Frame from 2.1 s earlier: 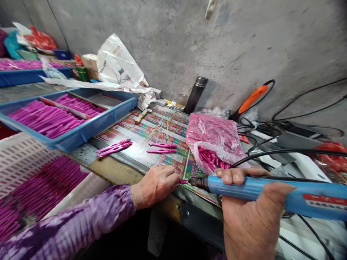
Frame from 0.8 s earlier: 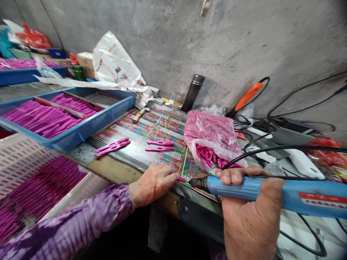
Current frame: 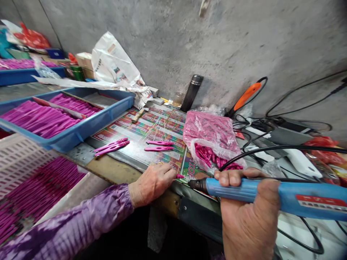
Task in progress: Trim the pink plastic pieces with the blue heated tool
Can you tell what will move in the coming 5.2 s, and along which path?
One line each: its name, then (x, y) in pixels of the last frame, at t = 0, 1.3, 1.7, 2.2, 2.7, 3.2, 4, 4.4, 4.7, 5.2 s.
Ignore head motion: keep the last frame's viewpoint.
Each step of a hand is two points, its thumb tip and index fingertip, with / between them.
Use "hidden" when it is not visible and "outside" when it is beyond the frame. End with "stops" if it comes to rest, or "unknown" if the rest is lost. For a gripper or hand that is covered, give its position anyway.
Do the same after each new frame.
blue heated tool: (282, 196) (278, 194) (276, 194) (275, 195) (268, 195) (266, 195) (251, 187) (253, 189) (255, 193) (256, 195)
pink plastic piece: (178, 176) (176, 176) (178, 176) (178, 175) (176, 174) (169, 177) (169, 181) stops
left hand: (175, 176)/(171, 180) (176, 174)/(170, 179) (174, 174)/(170, 179) (174, 174)/(170, 179) (173, 173)/(170, 177) (169, 176)/(165, 180) (167, 182)/(163, 190) (168, 183)/(170, 182) (166, 183)/(170, 183) (165, 185)/(171, 182)
right hand: (270, 178)/(249, 179) (266, 176)/(245, 177) (264, 176)/(244, 177) (263, 178)/(243, 179) (253, 178)/(235, 177) (255, 178)/(235, 178) (263, 174)/(236, 173) (263, 174)/(237, 173) (268, 177)/(240, 177) (270, 178)/(243, 177)

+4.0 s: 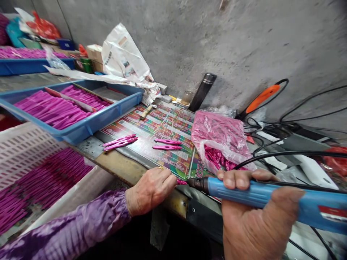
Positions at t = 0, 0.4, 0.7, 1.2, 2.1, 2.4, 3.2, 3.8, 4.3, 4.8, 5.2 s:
blue heated tool: (277, 199) (279, 201) (280, 205) (282, 207) (284, 208) (284, 208) (283, 209) (290, 215) (304, 223) (320, 243) (320, 248)
pink plastic piece: (178, 182) (180, 183) (180, 183) (181, 184) (181, 183) (180, 182) (179, 182) (181, 183) (179, 180) (173, 182) (167, 195)
left hand: (177, 182)/(171, 190) (177, 184)/(178, 182) (176, 184)/(179, 184) (174, 186)/(180, 183) (174, 185)/(179, 183) (175, 185)/(178, 185) (175, 185)/(175, 187) (174, 184)/(180, 182) (176, 182)/(176, 182) (173, 184)/(176, 187) (176, 201)/(170, 204)
right hand: (295, 186)/(257, 181) (296, 186)/(258, 181) (300, 190)/(261, 185) (303, 191)/(264, 186) (306, 194)/(265, 187) (306, 195)/(265, 186) (300, 194)/(264, 188) (310, 202)/(268, 193) (318, 208)/(269, 194) (311, 219)/(264, 203) (291, 222)/(259, 208)

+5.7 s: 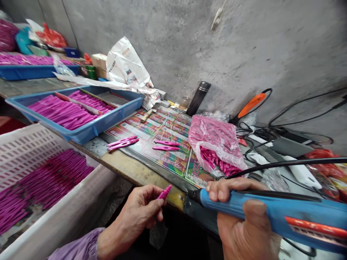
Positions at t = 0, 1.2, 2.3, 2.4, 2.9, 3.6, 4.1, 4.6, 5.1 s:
blue heated tool: (275, 212) (270, 216) (233, 217) (231, 217) (224, 211) (220, 205) (210, 200) (218, 199) (242, 220)
pink plastic piece: (163, 194) (165, 203) (166, 202) (165, 202) (165, 202) (166, 202) (167, 202) (166, 201) (155, 186)
left hand: (173, 196)/(165, 203) (174, 208)/(168, 211) (178, 202)/(167, 209) (178, 202)/(167, 209) (177, 202)/(168, 209) (171, 205)/(169, 208) (171, 205)/(169, 208) (171, 205)/(168, 209) (152, 188)/(152, 193)
right hand: (251, 196)/(236, 191) (248, 201)/(232, 193) (249, 218)/(222, 202) (248, 218)/(221, 201) (229, 205)/(214, 198) (218, 197)/(203, 190) (211, 197)/(201, 189) (195, 191)/(191, 189) (249, 220)/(225, 203)

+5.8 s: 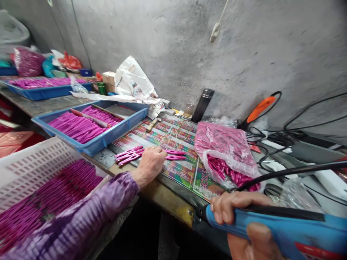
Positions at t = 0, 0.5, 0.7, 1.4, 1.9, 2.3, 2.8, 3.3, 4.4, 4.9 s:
blue heated tool: (278, 228) (291, 232) (295, 233) (302, 233) (286, 211) (275, 204) (272, 208) (267, 208) (307, 214) (295, 198)
pink plastic piece: (175, 158) (175, 158) (175, 158) (180, 153) (176, 169) (177, 181) (188, 198) (187, 199) (189, 200) (188, 201)
left hand: (161, 158)/(163, 159) (178, 158)/(178, 160) (179, 158)/(178, 161) (179, 156)/(178, 157) (177, 170)/(176, 174) (178, 181)/(180, 185) (185, 195)/(181, 202) (184, 197)/(180, 204) (181, 200)/(190, 197) (181, 201)/(189, 197)
right hand: (258, 217)/(240, 207) (262, 219)/(242, 209) (261, 218)/(244, 210) (273, 215)/(254, 209) (254, 189)/(246, 189) (245, 183)/(239, 184) (282, 196)/(254, 192) (299, 203)/(257, 193) (279, 192)/(269, 191) (258, 174)/(260, 180)

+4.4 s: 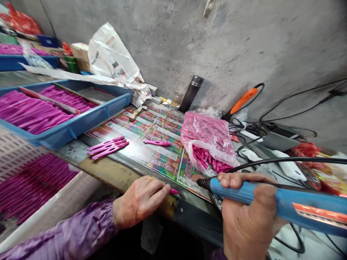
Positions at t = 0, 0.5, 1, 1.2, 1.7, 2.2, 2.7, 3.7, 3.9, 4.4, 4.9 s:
blue heated tool: (282, 202) (272, 186) (273, 183) (275, 189) (274, 201) (278, 207) (282, 210) (286, 213) (289, 215) (289, 217) (290, 219)
pink plastic piece: (172, 191) (172, 191) (171, 191) (171, 191) (172, 190) (181, 185) stops
left hand: (163, 193)/(172, 189) (163, 194)/(172, 189) (164, 195)/(172, 191) (163, 194)/(172, 189) (167, 191)/(170, 192) (177, 185)/(170, 191) stops
right hand: (259, 182)/(249, 181) (240, 165)/(241, 170) (239, 163)/(240, 167) (245, 168)/(242, 170) (257, 183)/(242, 179) (299, 198)/(254, 184) (304, 203)/(253, 185) (305, 204)/(258, 187) (308, 207)/(258, 188) (308, 210)/(259, 192) (319, 213)/(262, 194)

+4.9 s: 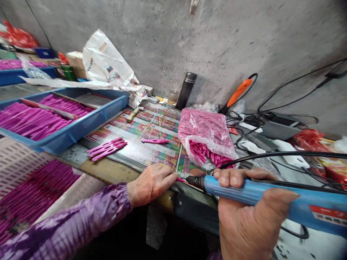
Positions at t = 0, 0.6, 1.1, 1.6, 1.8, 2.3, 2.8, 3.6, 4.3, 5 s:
blue heated tool: (275, 199) (273, 198) (275, 199) (277, 201) (287, 209) (259, 224) (228, 223) (208, 238) (199, 233) (192, 230)
pink plastic piece: (179, 179) (179, 179) (179, 179) (179, 177) (178, 175) (161, 190) (149, 203) (156, 206) (157, 204) (158, 203)
left hand: (173, 180)/(174, 181) (174, 180)/(174, 182) (174, 181)/(176, 180) (173, 177)/(174, 179) (171, 176)/(172, 178) (162, 194)/(162, 200) (157, 205)/(154, 215) (166, 207)/(158, 215) stops
right hand: (299, 190)/(252, 180) (298, 189)/(251, 179) (297, 190)/(250, 178) (310, 193)/(254, 179) (331, 205)/(259, 183) (306, 232)/(248, 199) (256, 232)/(221, 200) unknown

